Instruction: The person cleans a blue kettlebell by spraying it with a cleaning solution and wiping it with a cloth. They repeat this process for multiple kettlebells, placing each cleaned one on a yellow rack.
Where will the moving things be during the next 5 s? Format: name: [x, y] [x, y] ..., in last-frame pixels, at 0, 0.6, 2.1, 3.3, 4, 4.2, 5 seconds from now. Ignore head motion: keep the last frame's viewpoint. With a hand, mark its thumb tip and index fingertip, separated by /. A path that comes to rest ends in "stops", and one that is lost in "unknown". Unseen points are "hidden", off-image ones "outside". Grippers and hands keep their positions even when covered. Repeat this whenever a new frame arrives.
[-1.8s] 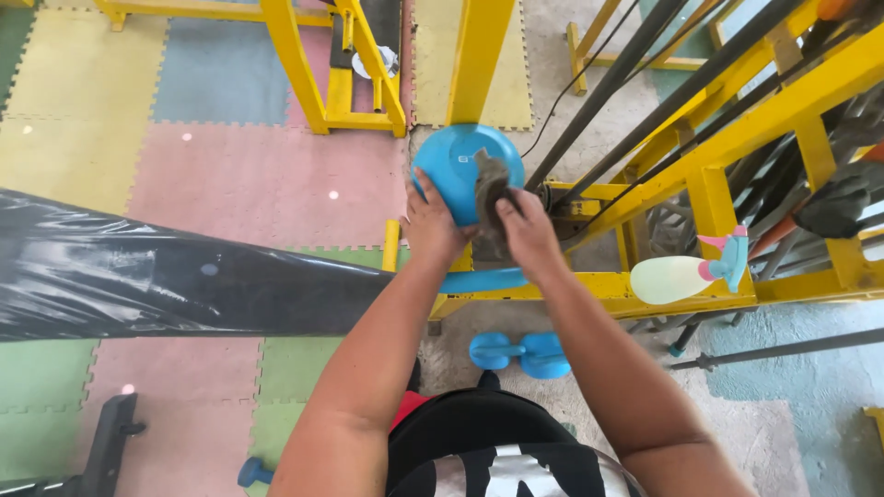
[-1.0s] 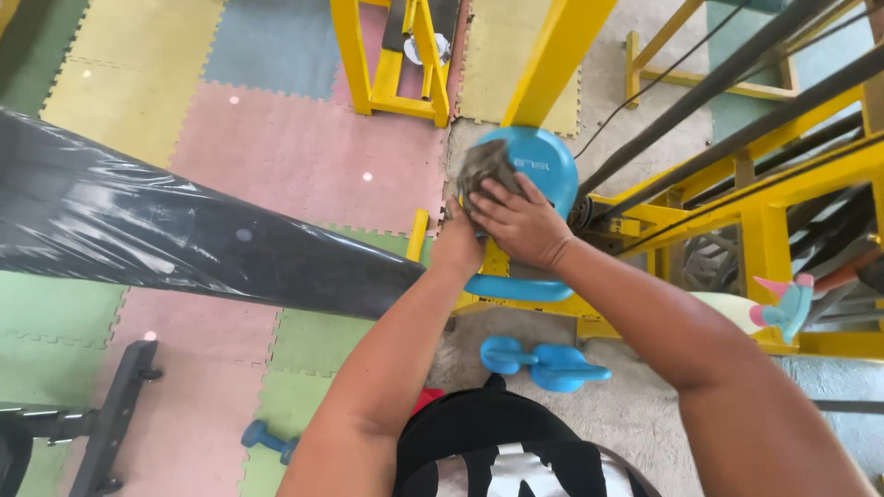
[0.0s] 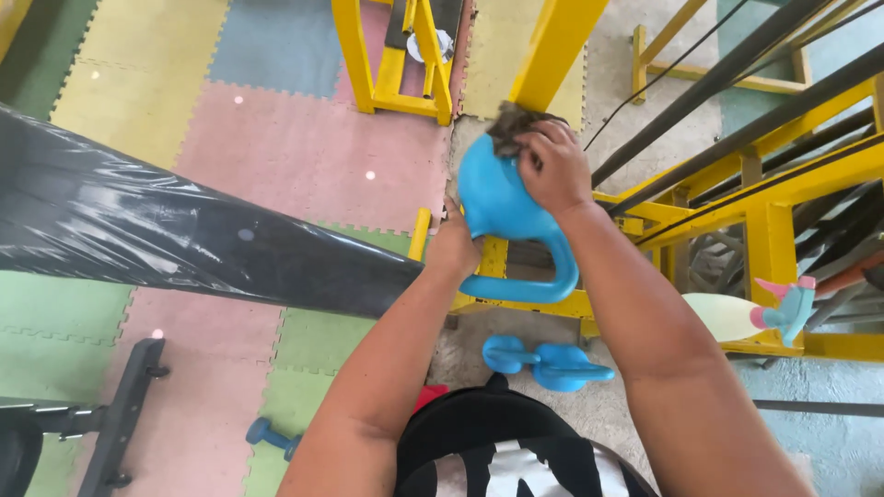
medium blue kettlebell: [508, 204] [516, 191] [530, 220] [519, 215] [529, 215] [533, 220] [534, 221]
gray-brown cloth: [514, 128] [493, 218] hidden [604, 296] [595, 288] [604, 260] [585, 267]
left hand: [481, 241]/[439, 195] [473, 244]/[438, 197] [494, 309]/[505, 284] [496, 249]/[471, 165] [506, 228]/[487, 181] [492, 206]/[485, 190] [496, 209]/[491, 191]
right hand: [522, 160]/[517, 147] [517, 261]/[492, 243] [575, 314]/[566, 284] [546, 244]/[557, 196] [601, 325]/[598, 291] [616, 305]/[609, 272] [597, 309]/[584, 281]

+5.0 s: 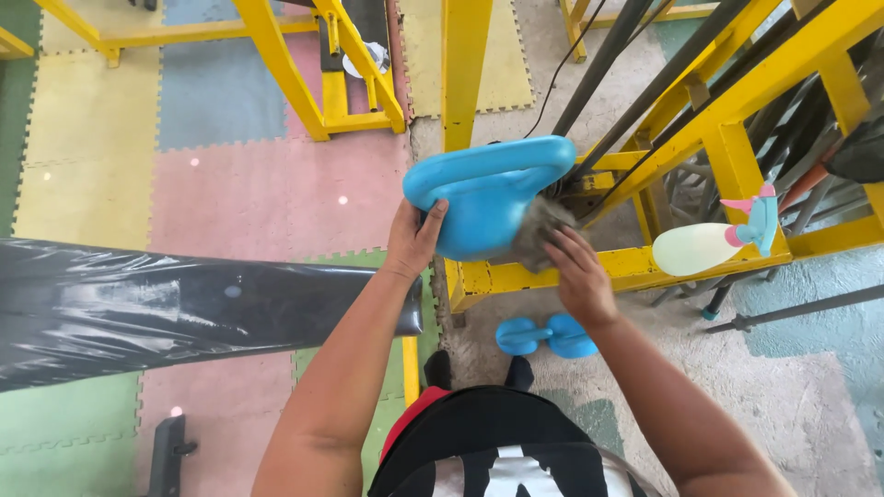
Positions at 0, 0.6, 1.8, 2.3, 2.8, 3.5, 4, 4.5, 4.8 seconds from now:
medium blue kettlebell: [483, 203] [493, 211] [432, 470] outside outside outside outside outside outside
gray-brown cloth: [541, 232] [570, 280] hidden hidden hidden hidden hidden hidden hidden
left hand: [443, 203]/[436, 187] [477, 204]/[410, 130] outside outside outside outside outside outside outside
right hand: [568, 268]/[547, 245] [573, 176]/[570, 127] outside/[392, 471] outside outside outside outside outside outside

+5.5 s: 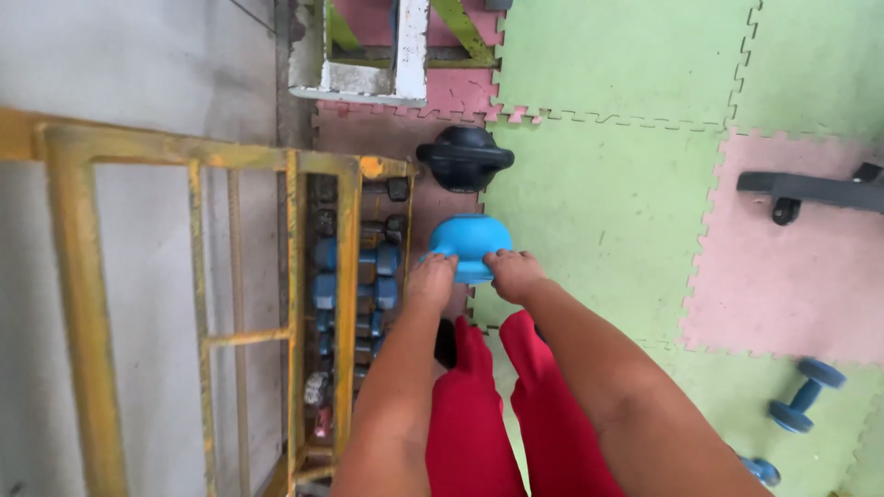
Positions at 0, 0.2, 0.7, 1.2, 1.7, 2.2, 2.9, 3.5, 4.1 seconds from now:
medium blue kettlebell: [470, 246] [471, 236] [481, 222] [478, 238] [478, 238] hidden hidden hidden hidden
left hand: [451, 268]/[451, 264] [450, 251]/[451, 247] [466, 245]/[470, 217] [537, 345]/[554, 274] outside outside outside outside outside
right hand: [496, 285]/[490, 264] [495, 269]/[490, 251] [504, 268]/[503, 226] [561, 351]/[564, 288] outside outside outside outside outside

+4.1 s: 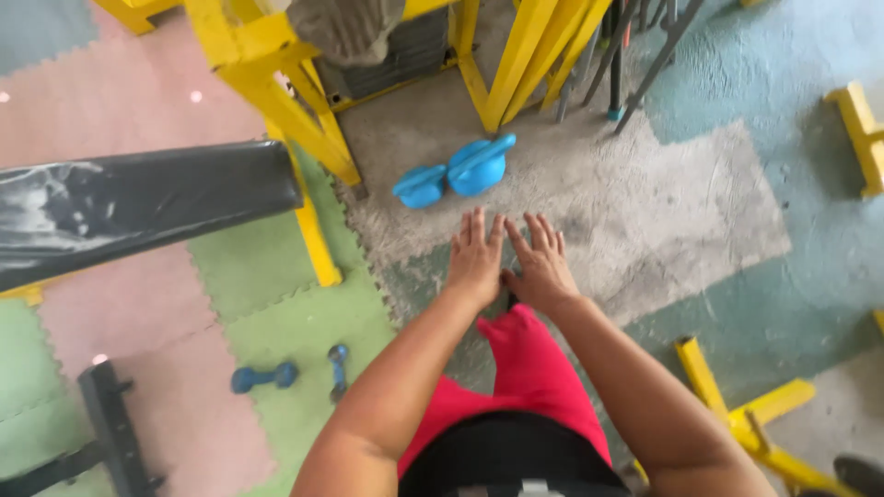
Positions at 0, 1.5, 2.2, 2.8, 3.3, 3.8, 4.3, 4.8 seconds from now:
large blue kettlebell: [478, 166] [464, 213] [483, 282] [289, 194] [219, 147] [201, 138] [194, 122] [131, 113]
left hand: [500, 271]/[498, 214] [480, 235]/[466, 228] [489, 304]/[487, 297] [219, 189]/[208, 155] [111, 115]/[124, 94] [92, 102]/[81, 62] [146, 120]/outside [453, 69]/outside
right hand: [504, 279]/[511, 224] [483, 231]/[482, 210] [529, 288]/[504, 272] [288, 157]/[243, 123] [171, 81]/[141, 43] [153, 69]/[110, 29] [193, 82]/outside [467, 47]/outside

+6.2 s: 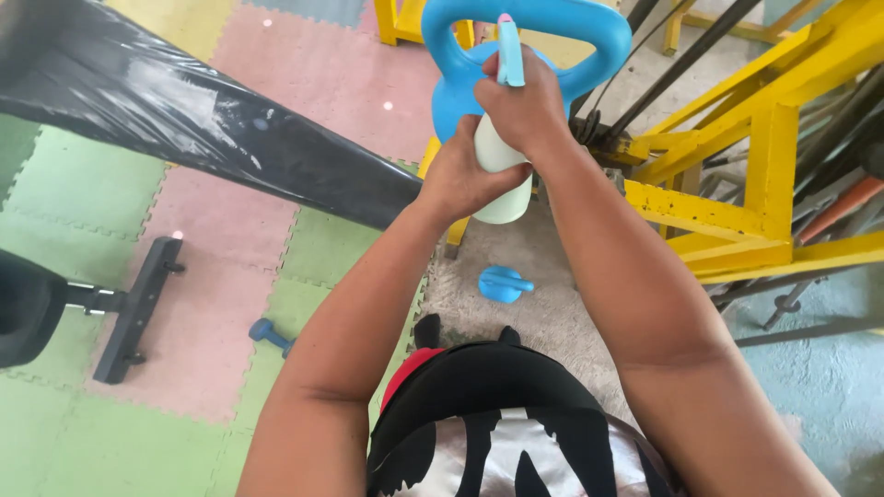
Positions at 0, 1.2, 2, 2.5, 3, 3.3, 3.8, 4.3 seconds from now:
large blue kettlebell: [483, 76] [483, 76] [483, 76] [503, 86] [504, 92] [509, 90] [521, 83] [519, 80]
gray-brown cloth: [588, 172] [588, 172] [622, 194] [548, 134] [542, 47] [510, 35] outside outside
spray bottle with teal and pink trigger: [504, 149] [689, 181] [699, 170] stops
left hand: [531, 171]/[488, 126] [682, 218]/[692, 165] [582, 204]/[601, 176] outside outside outside outside outside
right hand: [486, 83]/[494, 69] [673, 181]/[690, 162] [599, 221]/[628, 160] [577, 116]/[556, 106] [587, 44]/[564, 20] [532, 45]/[534, 13] [632, 53]/[697, 20] [496, 47]/[492, 10]

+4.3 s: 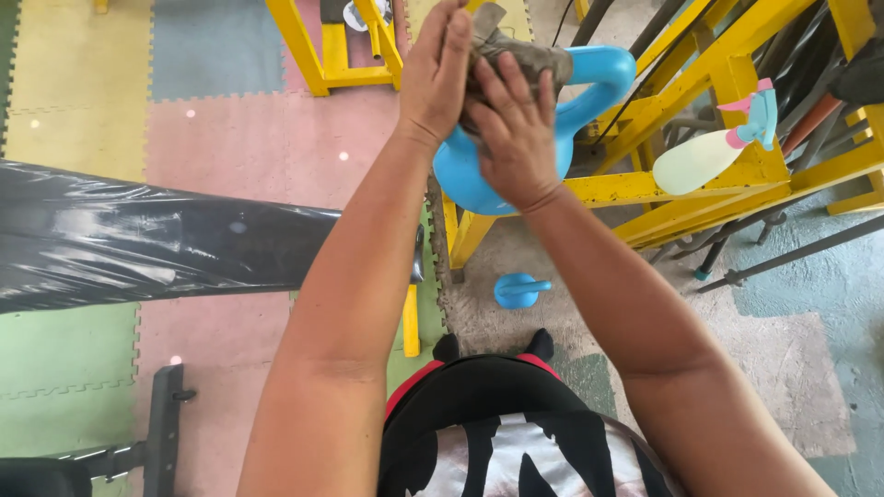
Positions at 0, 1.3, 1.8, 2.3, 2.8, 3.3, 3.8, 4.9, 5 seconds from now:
large blue kettlebell: [508, 138] [501, 140] [526, 134] [498, 135] [506, 132] [503, 134] [503, 155] [490, 142] [485, 151]
gray-brown cloth: [508, 66] [600, 74] [508, 119] [519, 119] [484, 120] [578, 125] hidden [637, 89] [580, 82]
left hand: [458, 23]/outside [474, 13]/[468, 21] [482, 13]/[467, 28] [442, 16]/[464, 23] [442, 12]/[455, 35] [483, 23]/[468, 19] [529, 76]/[508, 60] [551, 149]/[546, 131] [540, 137]/[536, 117]
right hand: [484, 126]/[472, 97] [563, 146]/[578, 103] [471, 139]/[474, 101] [501, 151]/[504, 101] [509, 93]/[486, 78] [566, 125]/[572, 102] [473, 106]/[477, 78] [626, 137]/[649, 90] [562, 134]/[604, 55]

